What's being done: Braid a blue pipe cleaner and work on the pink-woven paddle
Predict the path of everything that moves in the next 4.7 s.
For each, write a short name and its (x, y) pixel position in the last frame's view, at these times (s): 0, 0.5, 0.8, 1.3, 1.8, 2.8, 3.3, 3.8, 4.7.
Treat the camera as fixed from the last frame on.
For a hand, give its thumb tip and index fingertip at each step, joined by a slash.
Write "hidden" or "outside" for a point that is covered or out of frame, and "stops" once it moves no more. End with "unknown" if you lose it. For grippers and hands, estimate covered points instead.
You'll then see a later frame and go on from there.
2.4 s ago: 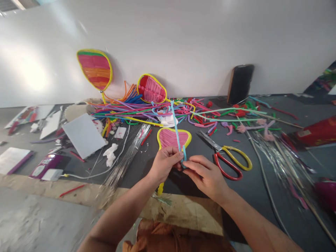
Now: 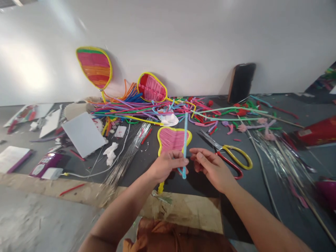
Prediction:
light blue braided pipe cleaner: (185, 146) (217, 143) (215, 145) (211, 146) (215, 143) (206, 140) (212, 146) (228, 127) (201, 134)
left hand: (192, 160)/(184, 165) (190, 154)/(195, 159) (192, 161)/(192, 159) (194, 164)/(195, 160) (197, 165)/(197, 163) (189, 164)/(194, 166) (190, 157)/(190, 162) (192, 158)/(192, 166) (192, 161)/(194, 172)
right hand: (195, 154)/(189, 154) (213, 144)/(213, 144) (207, 147)/(208, 147) (204, 148)/(205, 149) (209, 144)/(210, 146) (195, 162)/(193, 159) (193, 157)/(193, 160) (195, 157)/(195, 157) (198, 159)/(200, 163)

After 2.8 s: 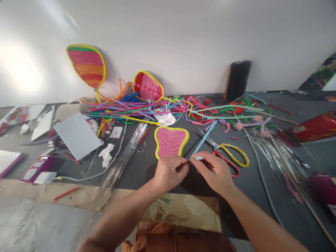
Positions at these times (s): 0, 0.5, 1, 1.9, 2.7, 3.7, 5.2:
light blue braided pipe cleaner: (203, 140) (209, 145) (225, 126) (197, 134) (210, 127) (219, 117) (220, 128)
left hand: (187, 164)/(191, 166) (187, 158)/(188, 162) (189, 159)/(189, 166) (189, 161)/(191, 172) (188, 161)/(194, 164) (193, 163)/(191, 164) (192, 160)/(191, 164)
right hand: (193, 162)/(190, 159) (190, 157)/(190, 160) (192, 158)/(192, 158) (195, 160)/(197, 163) (196, 158)/(199, 160) (193, 160)/(194, 163) (193, 156)/(195, 160)

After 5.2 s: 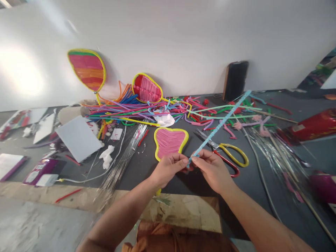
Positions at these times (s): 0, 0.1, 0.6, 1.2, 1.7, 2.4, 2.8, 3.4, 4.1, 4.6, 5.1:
light blue braided pipe cleaner: (218, 128) (219, 130) (203, 137) (210, 122) (190, 127) (223, 126) (207, 122) (193, 142) (178, 187) (184, 155) (168, 159)
left hand: (190, 161)/(190, 164) (190, 161)/(192, 165) (195, 170)/(194, 176) (193, 166)/(188, 167) (193, 171)/(190, 176) (191, 165)/(190, 164) (192, 168)/(192, 175) (198, 196)/(194, 195) (165, 145)/(165, 136) (153, 173)/(159, 169) (160, 199)/(163, 189)
right hand: (192, 157)/(194, 161) (194, 156)/(195, 160) (194, 161)/(194, 162) (190, 160)/(190, 165) (189, 165)/(191, 168) (192, 161)/(195, 163) (195, 167)/(196, 169) (202, 164)/(192, 165) (173, 201)/(177, 199) (176, 162)/(179, 164) (162, 164)/(165, 154)

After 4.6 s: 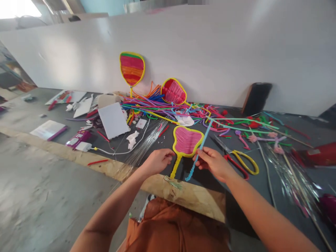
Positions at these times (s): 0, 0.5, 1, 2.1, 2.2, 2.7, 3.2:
light blue braided pipe cleaner: (200, 150) (182, 152) (182, 154) (192, 158) stops
left hand: (171, 158)/(175, 157) (173, 181)/(176, 174) (175, 181)/(176, 175) (169, 139)/(171, 139) (163, 136)/(164, 137) (153, 129)/(152, 133) (149, 124)/(149, 124)
right hand: (195, 151)/(195, 155) (179, 153)/(182, 147) (181, 152)/(180, 145) (215, 154)/(209, 151) (213, 157)/(207, 153) (222, 158)/(214, 154) (288, 182)/(284, 182)

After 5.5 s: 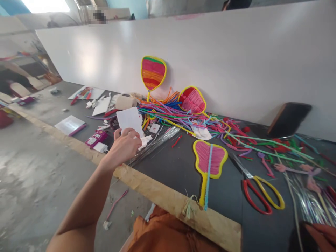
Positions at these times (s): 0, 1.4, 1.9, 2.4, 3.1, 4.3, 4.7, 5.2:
thin metal wire: hidden hidden hidden hidden hidden (176, 126) (200, 136) (214, 158)
left hand: (139, 144)/(140, 148) (155, 111)/(156, 111) (159, 125)/(156, 123) (157, 142)/(158, 142) (151, 120)/(147, 123) (172, 125)/(169, 130) (194, 133)/(196, 138) (202, 152)/(201, 157)

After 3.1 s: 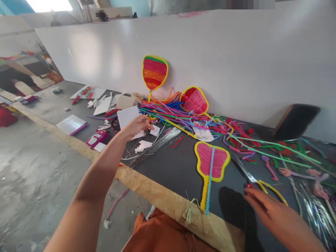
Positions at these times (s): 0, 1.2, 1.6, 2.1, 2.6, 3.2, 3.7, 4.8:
thin metal wire: hidden (177, 127) (202, 139) (216, 161) (218, 175) (213, 193) (213, 179) (210, 171)
left hand: (152, 121)/(148, 124) (173, 126)/(170, 131) (196, 135)/(198, 140) (204, 155)/(203, 160) (209, 171)/(210, 175) (189, 180)/(196, 187) (189, 170)/(184, 173) (202, 180)/(195, 185)
right hand: (247, 198)/(243, 191) (180, 142)/(185, 119) (212, 138)/(209, 143) (228, 168)/(220, 167) (227, 182)/(216, 174) (235, 204)/(225, 207) (254, 185)/(239, 186) (232, 155)/(226, 154)

